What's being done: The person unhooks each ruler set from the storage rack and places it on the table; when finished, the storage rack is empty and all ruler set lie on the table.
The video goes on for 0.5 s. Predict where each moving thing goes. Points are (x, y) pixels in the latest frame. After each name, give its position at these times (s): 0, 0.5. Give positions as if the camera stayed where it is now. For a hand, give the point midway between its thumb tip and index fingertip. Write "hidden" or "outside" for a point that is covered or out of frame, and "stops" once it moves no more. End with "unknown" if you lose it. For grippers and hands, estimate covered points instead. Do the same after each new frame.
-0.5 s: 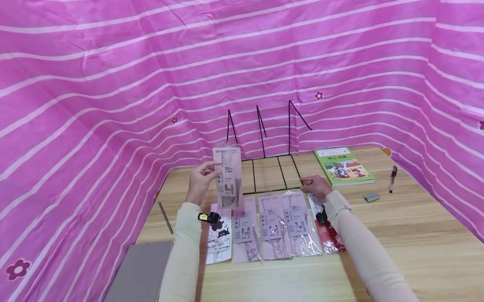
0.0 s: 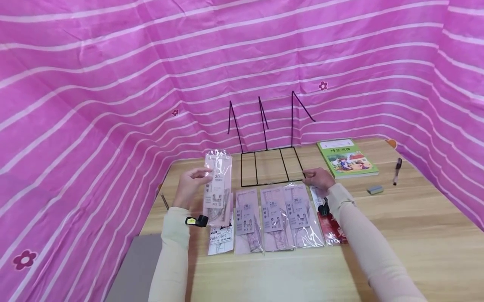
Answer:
pink ruler set in clear packet: (218, 188) (198, 219)
left hand: (208, 175) (191, 203)

